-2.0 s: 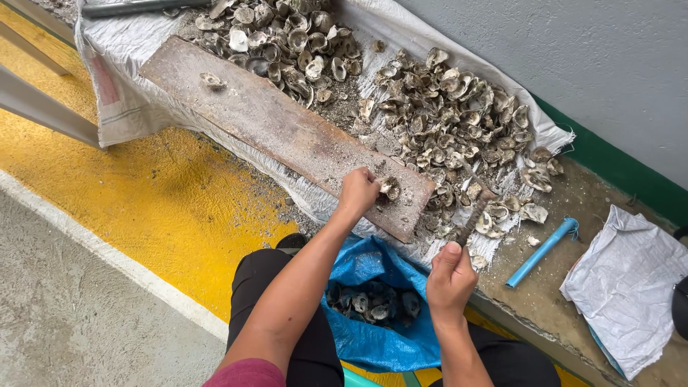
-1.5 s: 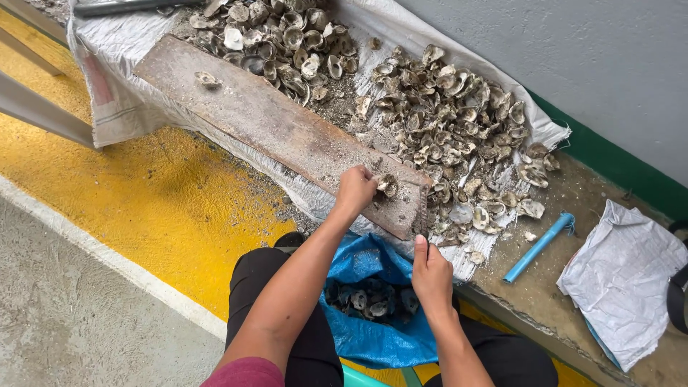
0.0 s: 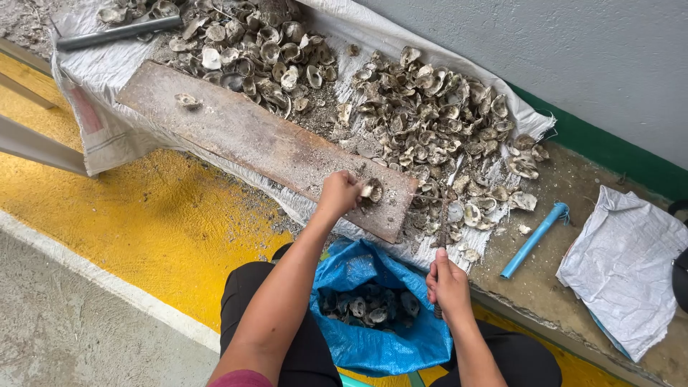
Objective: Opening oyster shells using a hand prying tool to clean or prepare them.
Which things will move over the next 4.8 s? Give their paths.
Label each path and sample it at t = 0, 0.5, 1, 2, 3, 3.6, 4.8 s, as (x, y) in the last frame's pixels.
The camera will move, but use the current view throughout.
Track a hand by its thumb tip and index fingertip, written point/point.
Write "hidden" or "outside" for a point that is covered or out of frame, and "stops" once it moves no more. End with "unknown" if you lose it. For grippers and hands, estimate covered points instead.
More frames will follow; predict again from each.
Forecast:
oyster shell: (371, 190) (370, 188) (371, 187) (372, 188) (378, 176) (375, 189) (374, 187)
rebar pick hammer: (443, 230) (414, 218) (398, 212) (407, 212) (443, 227) (413, 217) (401, 216)
left hand: (361, 185)/(358, 191) (360, 185)/(356, 187) (362, 183)/(357, 185) (361, 185)/(358, 186) (365, 179)/(365, 178) (364, 184)/(361, 184) (364, 183)/(361, 184)
right hand: (442, 251)/(432, 273) (412, 240)/(416, 264) (398, 235)/(405, 259) (407, 235)/(408, 257) (444, 245)/(435, 269) (413, 238)/(415, 263) (400, 238)/(405, 260)

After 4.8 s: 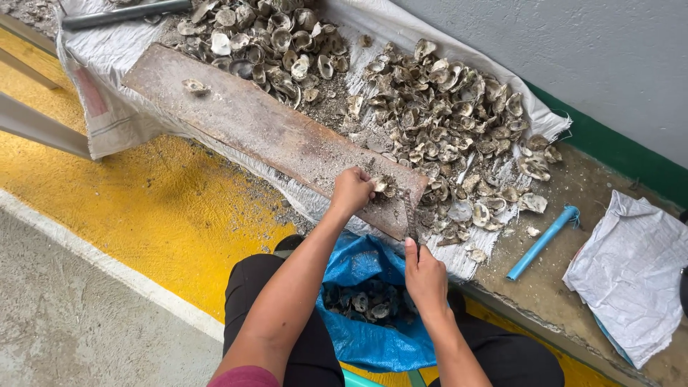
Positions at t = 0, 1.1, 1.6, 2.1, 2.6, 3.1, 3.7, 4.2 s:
rebar pick hammer: (411, 218) (439, 215) (415, 218) (469, 225) (417, 215) (498, 227) (415, 218) (479, 232)
right hand: (409, 241)/(413, 264) (432, 240)/(424, 260) (413, 242)/(414, 261) (453, 244)/(438, 257) (415, 240)/(414, 261) (469, 248)/(450, 260) (411, 242)/(413, 266) (455, 253)/(441, 266)

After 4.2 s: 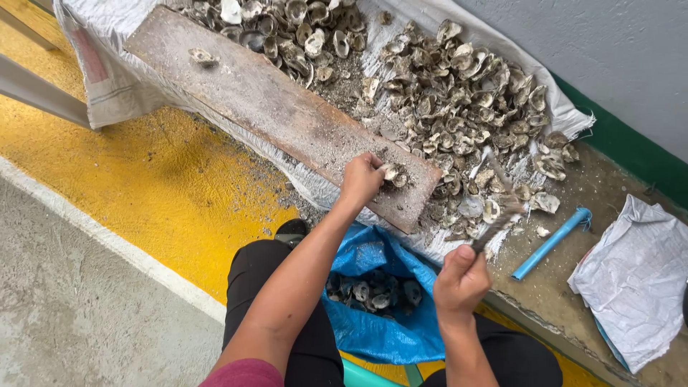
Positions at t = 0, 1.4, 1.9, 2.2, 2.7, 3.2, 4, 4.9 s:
oyster shell: (394, 174) (392, 173) (392, 173) (392, 173) (409, 167) (413, 167) (394, 171) (393, 170)
rebar pick hammer: (491, 229) (434, 211) (452, 211) (418, 208) (469, 221) (459, 217) (500, 228) (497, 224)
left hand: (381, 171)/(380, 167) (381, 170)/(378, 164) (379, 171)/(380, 164) (380, 169)/(380, 165) (394, 166)/(393, 160) (399, 164)/(397, 158) (383, 169)/(382, 165) (381, 168)/(381, 163)
right hand: (465, 250)/(449, 261) (432, 235)/(426, 248) (442, 238)/(434, 249) (413, 234)/(415, 247) (461, 241)/(444, 258) (453, 237)/(440, 256) (471, 247)/(455, 254) (468, 243)/(455, 248)

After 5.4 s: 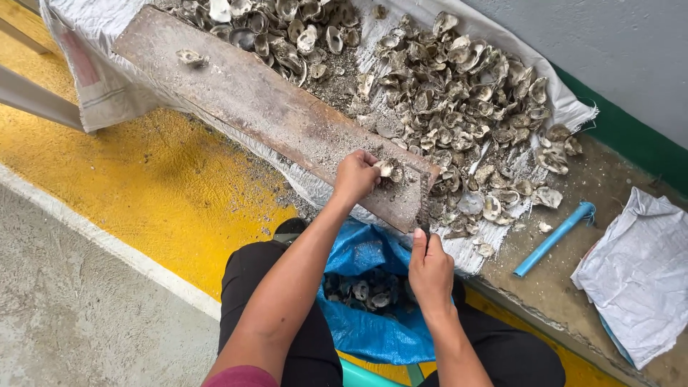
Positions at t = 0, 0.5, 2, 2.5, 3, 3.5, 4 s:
rebar pick hammer: (424, 203) (425, 210) (416, 209) (416, 208) (447, 217) (443, 214) (425, 203)
right hand: (418, 232)/(417, 250) (422, 234)/(417, 251) (412, 235)/(415, 256) (410, 234)/(413, 249) (448, 231)/(434, 254) (437, 237)/(430, 257) (422, 229)/(421, 251)

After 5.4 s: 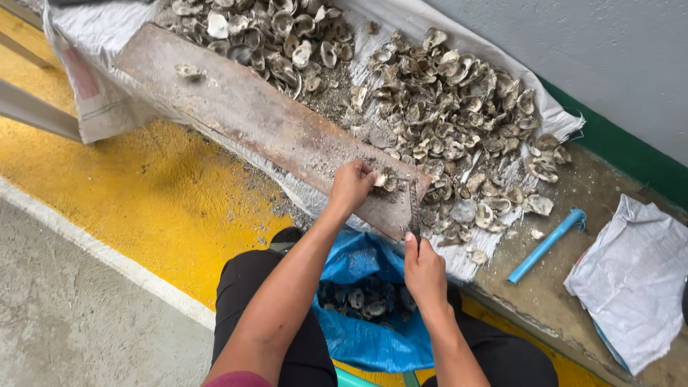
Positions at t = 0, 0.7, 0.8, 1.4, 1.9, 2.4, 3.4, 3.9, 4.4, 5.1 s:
rebar pick hammer: (414, 209) (500, 225) (413, 216) (413, 211) (445, 211) (420, 215) (415, 219) (445, 212) (411, 217) (496, 247)
right hand: (409, 236)/(410, 248) (467, 242)/(452, 250) (411, 239)/(412, 260) (412, 237)/(410, 256) (439, 238)/(424, 255) (418, 241)/(411, 259) (411, 241)/(408, 262) (436, 243)/(426, 258) (410, 242)/(408, 252) (466, 265)/(446, 267)

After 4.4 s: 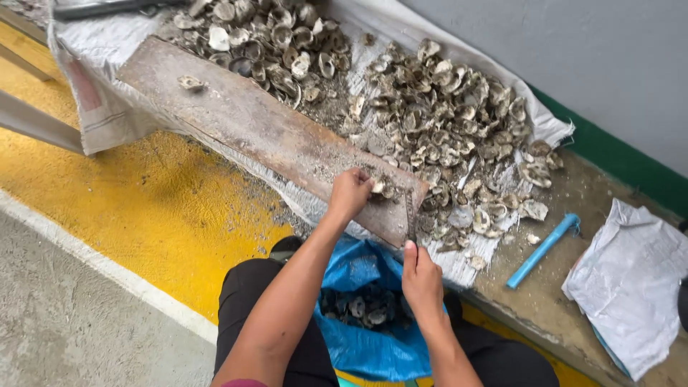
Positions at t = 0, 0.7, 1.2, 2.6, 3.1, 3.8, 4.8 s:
rebar pick hammer: (411, 219) (494, 247) (434, 219) (429, 211) (410, 212) (406, 213) (602, 365)
right hand: (409, 244)/(407, 254) (465, 265)/(445, 267) (427, 249)/(422, 263) (423, 238)/(421, 254) (410, 232)/(411, 245) (409, 242)/(409, 259) outside/(524, 359)

